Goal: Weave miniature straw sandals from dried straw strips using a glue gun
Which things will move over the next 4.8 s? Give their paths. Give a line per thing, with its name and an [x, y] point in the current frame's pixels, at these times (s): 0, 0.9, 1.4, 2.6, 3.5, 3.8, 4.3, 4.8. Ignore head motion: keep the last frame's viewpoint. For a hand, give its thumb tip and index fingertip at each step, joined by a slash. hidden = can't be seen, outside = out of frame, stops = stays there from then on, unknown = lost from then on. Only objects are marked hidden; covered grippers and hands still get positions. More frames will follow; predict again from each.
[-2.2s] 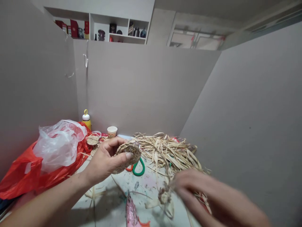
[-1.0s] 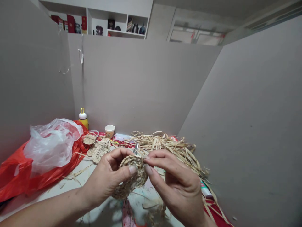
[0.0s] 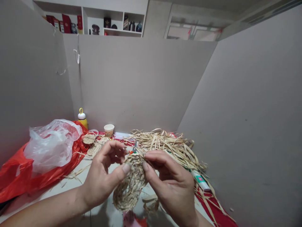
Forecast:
woven straw sandal sole with braided tail: [131, 182] [139, 181] [138, 182] [137, 182] [144, 190] [145, 191] [147, 184] [147, 169]
left hand: [127, 161]/[124, 151] [122, 145]/[120, 145] [116, 136]/[118, 140] [126, 160]/[126, 156] [132, 166]/[129, 165] [129, 157]/[130, 168] [116, 137]/[107, 152] [126, 159]/[122, 135]
right hand: [146, 165]/[145, 160] [148, 159]/[146, 157] [145, 162]/[145, 157] [137, 168]/[135, 169] [137, 173]/[135, 173] [139, 178]/[136, 177] [141, 167]/[140, 165] [146, 154]/[144, 152]

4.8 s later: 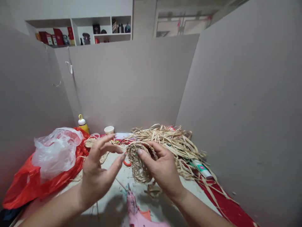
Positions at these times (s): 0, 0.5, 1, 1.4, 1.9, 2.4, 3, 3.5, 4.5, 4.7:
woven straw sandal sole with braided tail: [141, 163] [140, 161] [141, 171] [134, 180] [132, 182] [128, 173] [118, 172] [117, 170] [119, 175] [119, 174]
left hand: [121, 156]/[113, 134] [128, 159]/[125, 140] [113, 158]/[110, 142] [121, 158]/[118, 161] [116, 148]/[120, 157] [127, 162]/[124, 159] [120, 155]/[119, 154] [119, 155]/[118, 154] [124, 158]/[124, 157] [124, 159]/[123, 157]
right hand: [138, 149]/[137, 148] [139, 157]/[136, 157] [137, 155]/[136, 153] [130, 164]/[129, 163] [128, 169]/[127, 168] [129, 157]/[131, 154] [131, 157]/[131, 156] [129, 159]/[131, 163] stops

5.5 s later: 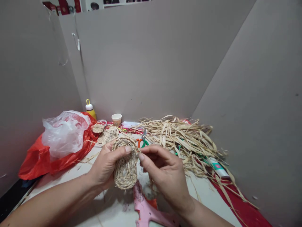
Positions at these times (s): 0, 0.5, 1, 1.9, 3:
woven straw sandal sole with braided tail: [126, 164] [125, 165] [125, 167] [124, 167] [137, 159]
left hand: [134, 148]/[131, 147] [133, 148]/[132, 145] [134, 149]/[131, 146] [132, 148]/[132, 146] [127, 141]/[127, 138]

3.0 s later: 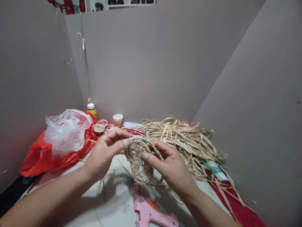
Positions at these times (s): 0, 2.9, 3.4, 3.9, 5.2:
woven straw sandal sole with braided tail: [140, 160] [129, 165] [123, 156] [124, 163] [128, 173]
pink hot glue gun: [146, 212] hidden [152, 218] [127, 208] [127, 208]
left hand: [131, 142]/[131, 139] [141, 157]/[135, 153] [133, 145]/[128, 140] [136, 153]/[132, 149] [143, 159]/[139, 155]

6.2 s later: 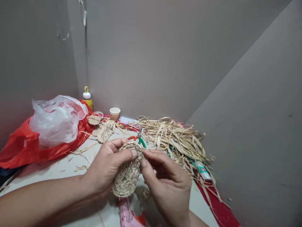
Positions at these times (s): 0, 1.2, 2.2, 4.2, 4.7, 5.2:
woven straw sandal sole with braided tail: [127, 170] [131, 178] [133, 177] [121, 146] [122, 150] [126, 162]
pink hot glue gun: [127, 216] [127, 216] [127, 216] [140, 222] [151, 214] [166, 202]
left hand: [143, 154]/[137, 151] [141, 154]/[135, 155] [135, 147]/[134, 148] [128, 138]/[126, 140] [132, 143]/[127, 143] [137, 153]/[132, 153]
right hand: [143, 162]/[143, 154] [145, 166]/[143, 161] [145, 168]/[150, 156] outside unknown

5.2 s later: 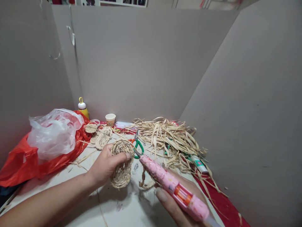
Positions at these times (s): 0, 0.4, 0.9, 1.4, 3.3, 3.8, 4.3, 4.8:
woven straw sandal sole with braided tail: [122, 165] [121, 166] [120, 165] [120, 163] [114, 158] [116, 163] stops
pink hot glue gun: [159, 197] [169, 180] [169, 182] [170, 186] [128, 214] stops
left hand: [131, 155]/[127, 156] [130, 157]/[126, 157] [128, 154]/[124, 152] [125, 152]/[120, 150] [122, 146]/[119, 144] [125, 150]/[123, 146] stops

